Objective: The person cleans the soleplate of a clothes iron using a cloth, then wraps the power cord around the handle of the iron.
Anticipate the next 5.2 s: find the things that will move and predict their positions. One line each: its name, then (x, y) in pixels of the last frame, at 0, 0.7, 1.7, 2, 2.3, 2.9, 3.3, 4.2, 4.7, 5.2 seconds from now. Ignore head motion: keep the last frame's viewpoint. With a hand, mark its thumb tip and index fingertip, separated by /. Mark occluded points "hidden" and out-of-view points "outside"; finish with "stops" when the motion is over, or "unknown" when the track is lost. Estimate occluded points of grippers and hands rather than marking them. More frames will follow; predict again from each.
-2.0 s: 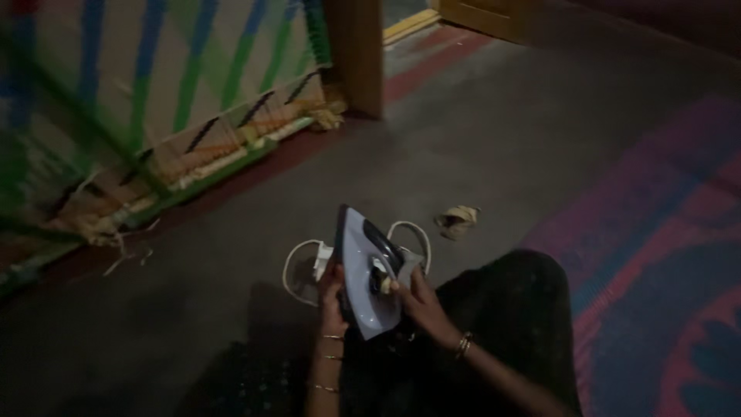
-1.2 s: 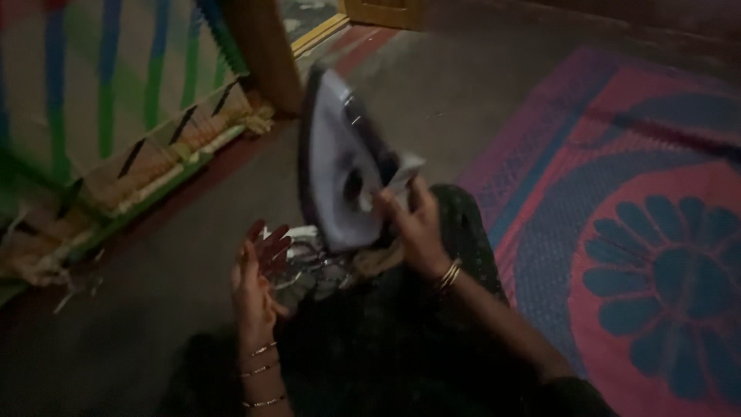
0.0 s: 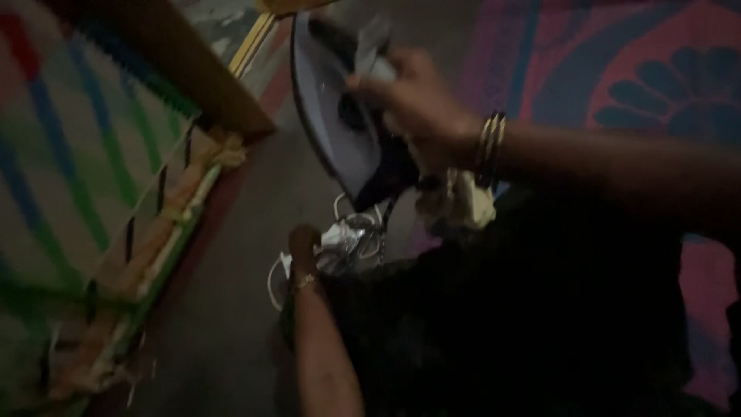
grey-blue iron with black handle: (347, 110) (386, 122) (610, 163) (646, 194) (669, 226) (664, 235) (678, 234) (678, 226) (679, 222) (690, 225)
white and chrome iron: (342, 243) (334, 231) (528, 217) (527, 206) (532, 207) (524, 211) stops
yellow and grey cloth: (452, 195) (475, 201) (646, 257) (618, 274) (618, 288) (637, 280) (712, 280) (670, 280) (641, 286) (688, 290)
left hand: (321, 246)/(310, 235) (332, 229)/(316, 225) (552, 208)/(541, 203) (540, 199)/(531, 188) (540, 193)/(532, 177) (681, 220)/(662, 220) (663, 220)/(644, 221) (677, 216)/(666, 210) (673, 214)/(663, 208) (665, 214)/(655, 209)
right hand: (355, 84)/(355, 66) (382, 89)/(390, 69) (619, 134)/(649, 124) (670, 172)/(713, 161) (701, 198)/(701, 218) (713, 228)/(709, 230) outside (719, 217)/(717, 214) (698, 244)/(702, 239) (684, 249)/(695, 236)

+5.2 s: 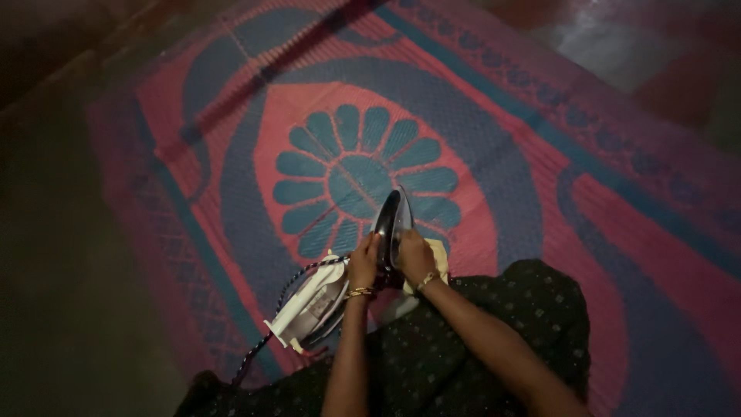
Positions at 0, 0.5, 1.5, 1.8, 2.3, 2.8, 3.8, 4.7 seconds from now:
grey-blue iron with black handle: (393, 229) (394, 232) (385, 248) (386, 245) (384, 248) (383, 249) (367, 251) (358, 259)
white and chrome iron: (310, 303) (310, 303) (310, 303) (310, 303) (310, 303) (310, 303) (310, 303) (308, 280)
yellow and grey cloth: (428, 266) (430, 269) (422, 281) (424, 280) (422, 283) (421, 282) (402, 275) (397, 267)
left hand: (377, 238)/(372, 234) (378, 237)/(376, 233) (408, 343)/(399, 337) (421, 337)/(416, 334) (403, 355)/(398, 355) (420, 327)/(421, 322) (374, 273)/(356, 245) (291, 271)/(292, 248)
right hand: (404, 247)/(400, 235) (397, 251)/(399, 243) (404, 243)/(405, 229) (408, 242)/(405, 230) (403, 241)/(405, 234) (401, 247)/(403, 238) (376, 211)/(362, 203) (377, 239)/(362, 225)

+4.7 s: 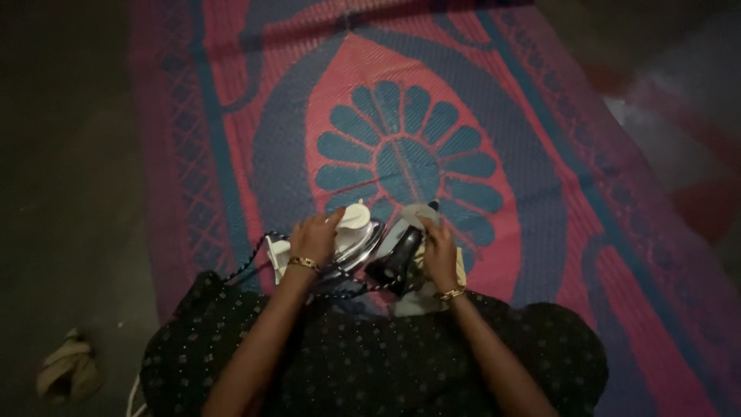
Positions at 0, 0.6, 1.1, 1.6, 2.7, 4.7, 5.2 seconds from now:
grey-blue iron with black handle: (402, 246) (395, 245) (398, 243) (387, 258) (391, 250) hidden (426, 254)
white and chrome iron: (332, 243) (294, 222) (304, 233) stops
yellow and grey cloth: (438, 269) (445, 264) (424, 279) (447, 281) (423, 275) (430, 285) (464, 300)
left hand: (332, 230)/(343, 209) (314, 197)/(304, 180) (403, 256)/(388, 232) (378, 266)/(374, 247) (376, 253)/(374, 240) unknown
right hand: (428, 235)/(421, 215) (414, 244)/(408, 221) (421, 220)/(412, 207) (401, 262)/(398, 238) (426, 250)/(422, 227) (448, 267)/(446, 244) (416, 290)/(428, 253)

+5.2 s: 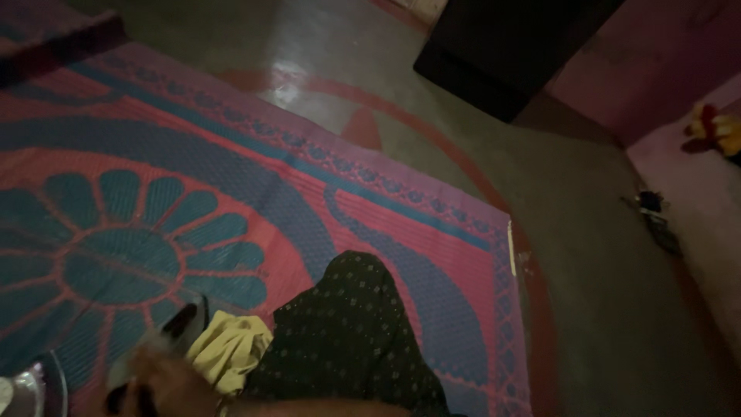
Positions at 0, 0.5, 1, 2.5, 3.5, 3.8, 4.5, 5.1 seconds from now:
grey-blue iron with black handle: (162, 345) (124, 368) (129, 374) (133, 369) (127, 372) (131, 366) (124, 372) (135, 371)
yellow and grey cloth: (227, 350) (206, 368) (208, 371) (211, 374) (209, 380) (216, 384) (206, 375) (207, 373)
left hand: (130, 368)/(119, 369) (104, 391)/(93, 388) (101, 393)/(87, 385) (108, 391)/(91, 384) (109, 394)/(89, 387) (109, 390)/(89, 383) (104, 397)/(97, 387) (114, 395)/(99, 385)
right hand: (168, 393)/(151, 349) (171, 398)/(152, 377) (161, 414)/(145, 390) (171, 392)/(148, 381) (172, 375)/(150, 368) (179, 400)/(152, 380) (135, 346)/(115, 335) (165, 310)/(151, 294)

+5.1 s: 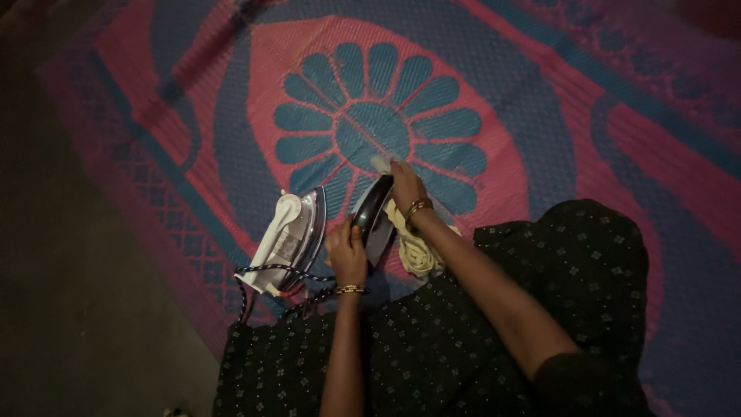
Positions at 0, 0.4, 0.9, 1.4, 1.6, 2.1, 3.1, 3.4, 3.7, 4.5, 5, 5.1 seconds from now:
grey-blue iron with black handle: (372, 217) (378, 208) (383, 208) (375, 220) (382, 217) (372, 227) (360, 234) (363, 231) (369, 228) (373, 227) (380, 225) (383, 226)
yellow and grey cloth: (417, 241) (430, 252) (426, 270) (415, 250) (425, 251) (415, 247) (396, 261) (401, 258) (383, 250) (386, 246) (391, 250) (390, 251)
left hand: (357, 227)/(350, 216) (377, 227)/(353, 211) (379, 226)/(355, 210) (375, 240)/(360, 219) (366, 247)/(355, 232) (366, 250)/(351, 223) (362, 254)/(317, 221) (354, 254)/(316, 219) (344, 247)/(307, 219) (345, 244)/(310, 217) (351, 247)/(314, 219) (355, 251)/(316, 218)
right hand: (400, 177)/(393, 160) (402, 226)/(401, 203) (391, 267)/(392, 257) (402, 216)/(400, 210) (375, 241)/(354, 226) (411, 192)/(400, 180) (390, 217)/(388, 211) (363, 223)/(360, 216) (331, 256)/(319, 245) (341, 258)/(323, 245) (335, 244)/(332, 235) (341, 245)/(336, 236)

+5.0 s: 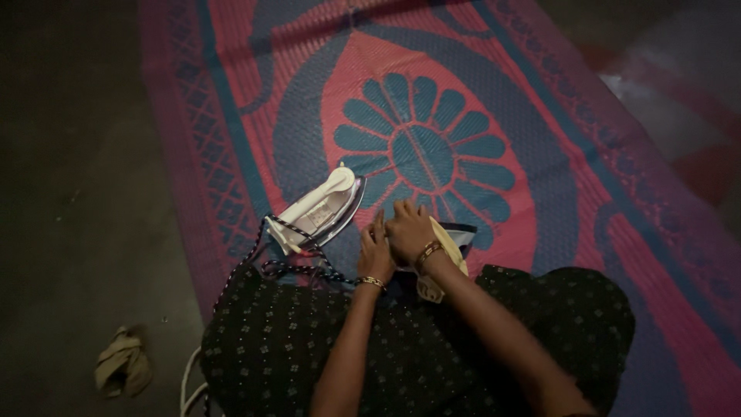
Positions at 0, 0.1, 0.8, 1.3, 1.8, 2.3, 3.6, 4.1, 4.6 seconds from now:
grey-blue iron with black handle: (431, 241) (433, 243) (416, 250) (409, 249) (414, 248) (415, 251) (419, 245) (420, 227) (420, 228)
left hand: (393, 249)/(378, 210) (394, 255)/(378, 210) (398, 256)/(384, 219) (398, 255)/(384, 227) (399, 254)/(386, 227) (398, 257)/(388, 225) (414, 253)/(384, 206) (411, 242)/(379, 227) (412, 238)/(384, 231)
right hand: (392, 238)/(392, 230) (395, 242)/(393, 232) (424, 232)/(418, 222) (423, 231)/(425, 233) (428, 232)/(429, 232) (448, 234)/(444, 233) (459, 233)/(464, 220) (437, 255)/(434, 239) (451, 241)/(436, 227)

